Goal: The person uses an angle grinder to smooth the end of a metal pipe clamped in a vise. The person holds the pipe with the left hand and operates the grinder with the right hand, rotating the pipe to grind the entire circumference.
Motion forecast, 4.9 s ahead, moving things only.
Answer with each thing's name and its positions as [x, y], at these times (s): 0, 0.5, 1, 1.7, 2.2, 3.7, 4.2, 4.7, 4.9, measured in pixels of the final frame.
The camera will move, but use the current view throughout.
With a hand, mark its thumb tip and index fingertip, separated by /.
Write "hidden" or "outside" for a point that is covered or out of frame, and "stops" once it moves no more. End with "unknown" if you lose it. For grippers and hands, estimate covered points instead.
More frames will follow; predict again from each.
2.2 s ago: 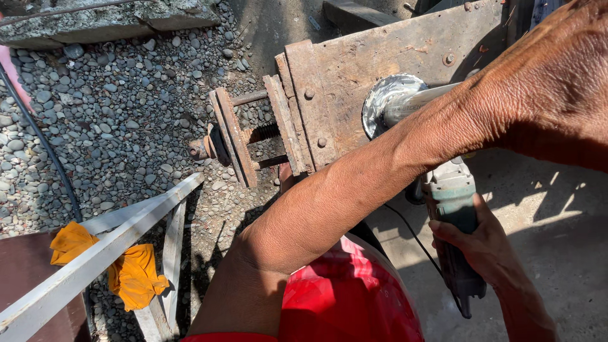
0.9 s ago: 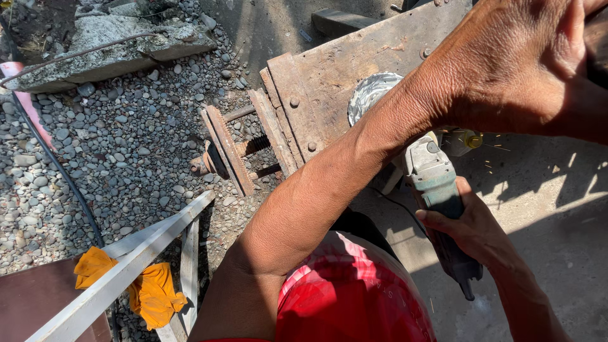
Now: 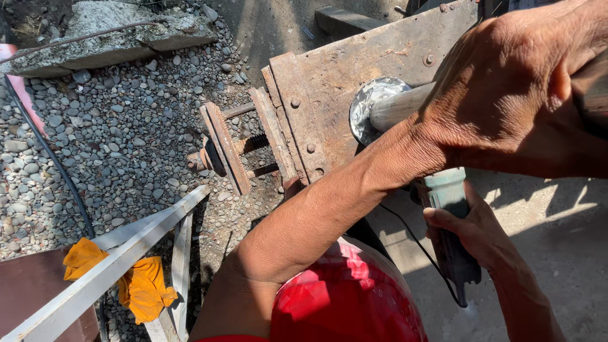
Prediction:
green angle grinder: [448, 209] [466, 205] [456, 191] [447, 189] [447, 187] [458, 188] [448, 214] [457, 193] [477, 184]
steel pipe with round flange: [404, 105] [393, 104] [595, 72] [603, 53] [601, 49] [601, 44] [602, 38] outside [397, 105]
left hand: [537, 124]/[570, 56] [547, 125]/[602, 31] [559, 119]/outside [573, 116]/outside [592, 132]/outside [600, 120]/outside [559, 131]/outside outside outside
right hand: [431, 214]/[440, 196] [446, 210]/[458, 189] [437, 194]/[446, 177] [429, 199]/[438, 179] [429, 200]/[436, 179] [445, 199]/[448, 185] [427, 236]/[425, 213] [432, 208]/[453, 187] [444, 197]/[464, 173]

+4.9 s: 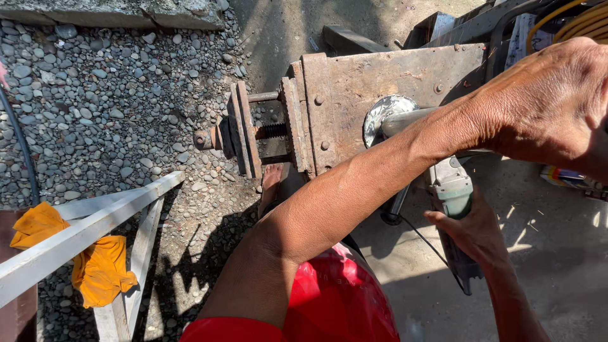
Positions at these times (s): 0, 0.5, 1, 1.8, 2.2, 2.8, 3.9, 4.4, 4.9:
green angle grinder: [456, 207] [461, 204] [452, 212] [446, 211] [439, 210] [456, 205] [449, 204] [441, 210] [452, 199]
right hand: [427, 215]/[445, 197] [429, 212]/[441, 193] [426, 222]/[434, 202] [420, 217]/[431, 204] [419, 216]/[433, 193] [432, 212]/[449, 196] [420, 214]/[436, 195] [417, 217]/[433, 197] [429, 203]/[443, 185]

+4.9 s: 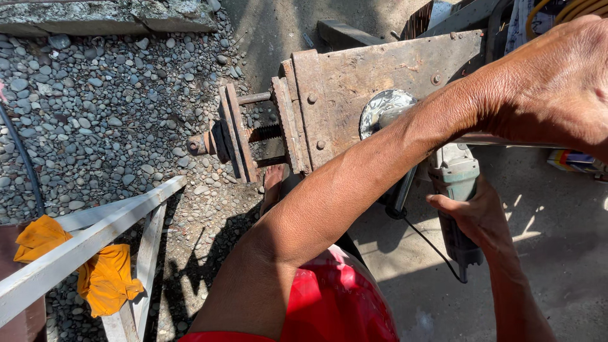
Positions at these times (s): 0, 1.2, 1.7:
left hand: outside [591, 120]/outside [599, 123]/outside
right hand: [432, 198]/[446, 179] [428, 202]/[448, 177] [432, 193]/[455, 170]

